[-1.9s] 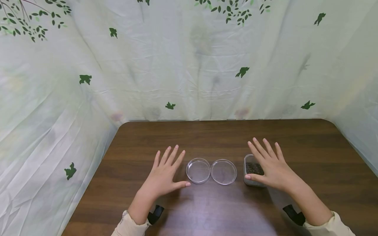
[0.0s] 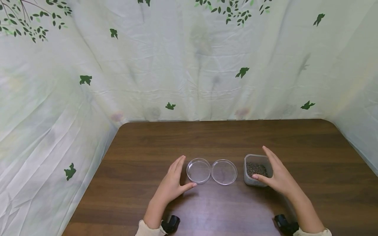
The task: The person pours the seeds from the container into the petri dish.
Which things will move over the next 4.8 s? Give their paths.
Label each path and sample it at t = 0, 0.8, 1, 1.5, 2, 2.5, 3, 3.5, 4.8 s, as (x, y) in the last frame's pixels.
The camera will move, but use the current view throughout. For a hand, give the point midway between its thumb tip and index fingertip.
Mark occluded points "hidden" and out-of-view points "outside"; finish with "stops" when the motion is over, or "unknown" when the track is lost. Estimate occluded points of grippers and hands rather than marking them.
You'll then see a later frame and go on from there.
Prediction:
clear square plastic seed container: (258, 170) (258, 170) (258, 170) (259, 170) (259, 170) (260, 169) (260, 167) (254, 161) (237, 154)
right hand: (252, 161) (254, 164) (255, 165) (256, 167) (256, 167) (257, 166) (257, 165) (252, 159) (233, 152)

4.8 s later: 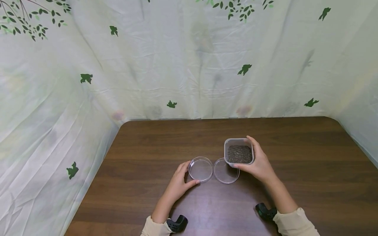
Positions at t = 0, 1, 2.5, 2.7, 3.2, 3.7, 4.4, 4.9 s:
clear square plastic seed container: (239, 153) (223, 149) (211, 153) stops
right hand: (235, 150) (218, 149) (204, 155) (203, 155) stops

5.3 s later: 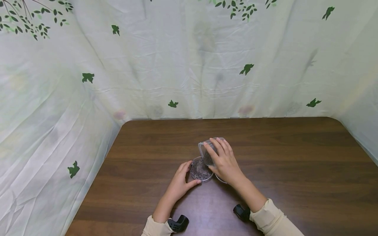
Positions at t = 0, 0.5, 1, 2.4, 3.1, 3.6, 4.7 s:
clear square plastic seed container: (210, 153) (211, 153) (211, 153) (213, 151) (216, 149) (220, 148) (231, 146)
right hand: (201, 156) (201, 156) (201, 156) (208, 150) (213, 149) (217, 147) (228, 145)

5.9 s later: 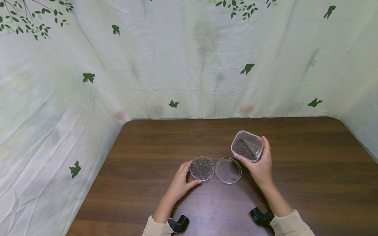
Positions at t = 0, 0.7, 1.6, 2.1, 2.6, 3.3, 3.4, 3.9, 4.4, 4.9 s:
clear square plastic seed container: (247, 147) (256, 148) (265, 151) (268, 152) (270, 152) (272, 152) (273, 153) stops
right hand: (244, 147) (253, 148) (263, 151) (266, 152) (268, 152) (271, 152) (271, 151) (273, 152) (276, 151) (280, 150)

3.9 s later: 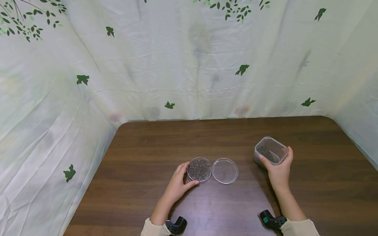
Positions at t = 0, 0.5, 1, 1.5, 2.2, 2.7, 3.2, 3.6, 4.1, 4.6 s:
right hand: (269, 151) (271, 150) (275, 149) (273, 149) (262, 151) (251, 155) (241, 158) (236, 160) (231, 165) (230, 167)

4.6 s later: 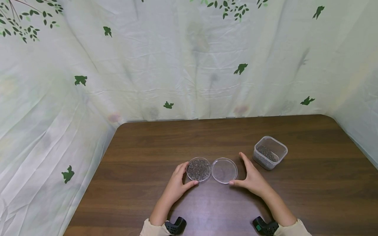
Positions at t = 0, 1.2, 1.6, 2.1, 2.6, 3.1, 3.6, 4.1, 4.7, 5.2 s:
clear round petri dish lid: (224, 170) (224, 170) (225, 170) (225, 170) (224, 168) (223, 167) (222, 166) (220, 165) (217, 165) (215, 165)
right hand: (229, 167) (226, 169) (225, 170) (224, 170) (225, 168) (223, 166) (221, 164) (217, 162) (212, 161) (209, 160)

